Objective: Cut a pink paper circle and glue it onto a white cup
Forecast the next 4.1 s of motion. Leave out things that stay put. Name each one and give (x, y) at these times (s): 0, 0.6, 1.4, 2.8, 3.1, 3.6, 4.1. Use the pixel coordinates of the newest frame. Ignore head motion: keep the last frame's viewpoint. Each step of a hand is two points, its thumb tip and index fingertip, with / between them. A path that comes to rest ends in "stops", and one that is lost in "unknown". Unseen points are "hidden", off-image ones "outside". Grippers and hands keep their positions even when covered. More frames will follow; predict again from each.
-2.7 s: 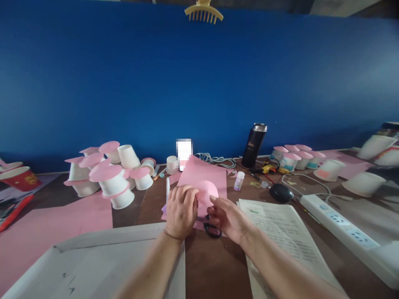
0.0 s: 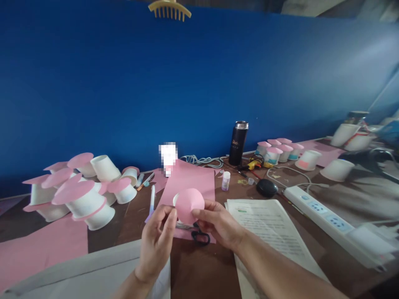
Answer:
pink paper circle: (190, 205) (159, 198) (152, 204) stops
white paper cup: (176, 202) (176, 202) (176, 202) (178, 213) stops
white and purple glue stick: (226, 180) (226, 180) (221, 177) (200, 195) (199, 190) (189, 187) (187, 178)
left hand: (175, 214)/(177, 223) (152, 201)/(154, 205) (184, 214)/(170, 195) (190, 216)/(181, 210) stops
right hand: (195, 211)/(197, 217) (225, 180)/(231, 173) (219, 184)/(221, 176) (199, 202)/(199, 194) (199, 194)/(199, 190) (190, 189)/(192, 188) (185, 180)/(190, 177)

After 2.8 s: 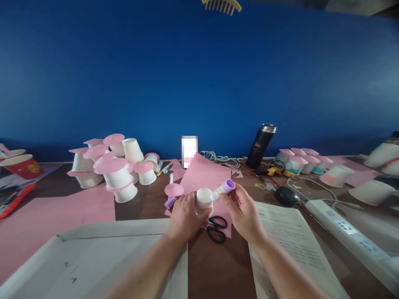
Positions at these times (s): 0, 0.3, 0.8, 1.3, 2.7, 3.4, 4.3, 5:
white paper cup: (204, 201) (203, 201) (201, 202) (200, 202) (202, 204) (202, 202) (204, 200) (201, 209)
white and purple glue stick: (224, 189) (222, 184) (212, 180) (214, 171) (205, 185) (204, 186) (213, 179) (201, 195)
left hand: (207, 207)/(199, 200) (208, 208)/(200, 198) (208, 207)/(200, 199) (208, 208)/(199, 198) (207, 209)/(200, 199) (206, 209)/(199, 199) (209, 209)/(200, 196) (200, 199)/(195, 190)
right hand: (223, 195)/(222, 188) (222, 188)/(221, 184) (213, 182)/(214, 181) (212, 172)/(215, 170) (205, 186)/(207, 185) (203, 188)/(205, 185) (214, 178)/(211, 178) (208, 196)/(204, 193)

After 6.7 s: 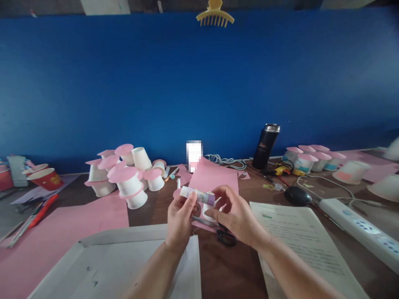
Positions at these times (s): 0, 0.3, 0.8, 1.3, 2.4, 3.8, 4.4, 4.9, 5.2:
white and purple glue stick: (198, 196) (198, 196) (199, 196) (198, 196) (228, 187) (212, 194) (210, 190) (214, 188) (217, 186)
left hand: (193, 194)/(193, 202) (196, 194)/(197, 199) (195, 194)/(194, 204) (194, 194)/(194, 202) (216, 213)/(202, 189) (213, 211)/(209, 202) (213, 212)/(210, 203) (217, 213)/(211, 202) (217, 213)/(211, 201)
right hand: (208, 209)/(213, 195) (209, 206)/(212, 204) (214, 195)/(207, 207) (210, 204)/(210, 203) (226, 189)/(227, 185) (211, 197)/(213, 193) (210, 193)/(210, 191) (215, 189)/(214, 184) (217, 190)/(218, 189)

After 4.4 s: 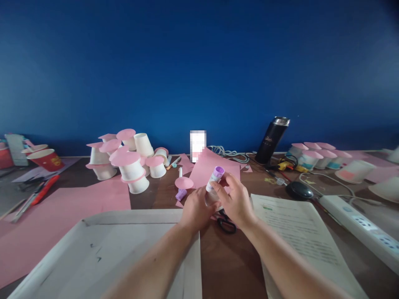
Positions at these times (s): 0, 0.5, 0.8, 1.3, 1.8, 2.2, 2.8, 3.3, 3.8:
white and purple glue stick: (214, 179) (218, 177) (222, 176) (218, 176) (217, 180) (223, 176) (222, 176) (223, 176) (234, 171)
right hand: (214, 182)/(215, 180) (220, 178)/(219, 174) (222, 180)/(222, 179) (219, 180)/(218, 173) (217, 182)/(218, 181) (223, 179)/(223, 177) (222, 181)/(223, 178) (222, 181)/(223, 178) (234, 173)/(233, 173)

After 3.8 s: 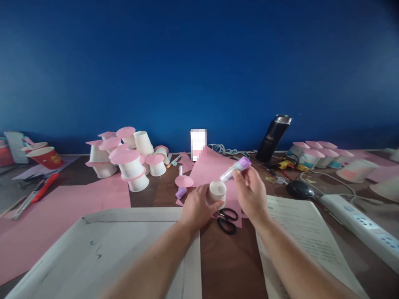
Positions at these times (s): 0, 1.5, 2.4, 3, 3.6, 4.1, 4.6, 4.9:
white and purple glue stick: (235, 169) (236, 174) (226, 177) (224, 176) (240, 169) (238, 174) (235, 180) (238, 176)
left hand: (221, 202)/(214, 188) (219, 199)/(211, 187) (218, 199)/(211, 189) (218, 200)/(211, 189) (219, 200)/(211, 188) (222, 201)/(211, 184) (203, 189)/(200, 174) (175, 176)/(173, 174)
right hand: (235, 171)/(234, 171) (235, 175)/(237, 169) (227, 181)/(227, 175) (222, 180)/(224, 178) (243, 166)/(239, 171) unknown

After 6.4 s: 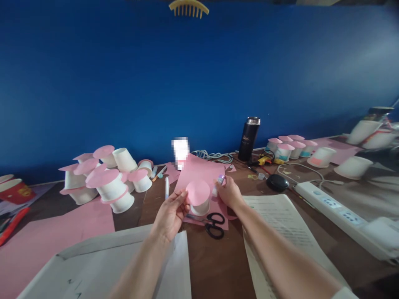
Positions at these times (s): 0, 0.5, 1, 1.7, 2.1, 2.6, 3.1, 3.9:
pink paper circle: (198, 192) (194, 183) (195, 190) (186, 186) (183, 189) (186, 194) hidden hidden
white and purple glue stick: (219, 184) (218, 186) (216, 188) (218, 186) (216, 186) (221, 180) (214, 177) (207, 185)
purple glue stick cap: hidden hidden hidden hidden hidden (168, 205) (185, 190) (189, 192)
left hand: (186, 193)/(187, 192) (184, 185)/(183, 185) (186, 190)/(185, 188) (177, 187)/(175, 185) (177, 190)/(174, 186) (171, 209)/(167, 205) (187, 196)/(187, 184) (190, 199)/(193, 187)
right hand: (215, 180)/(221, 179) (214, 182)/(222, 179) (214, 184)/(219, 184) (215, 181)/(219, 180) (213, 182)/(218, 179) (220, 173)/(219, 179) (214, 179)/(212, 175) (201, 194)/(201, 183)

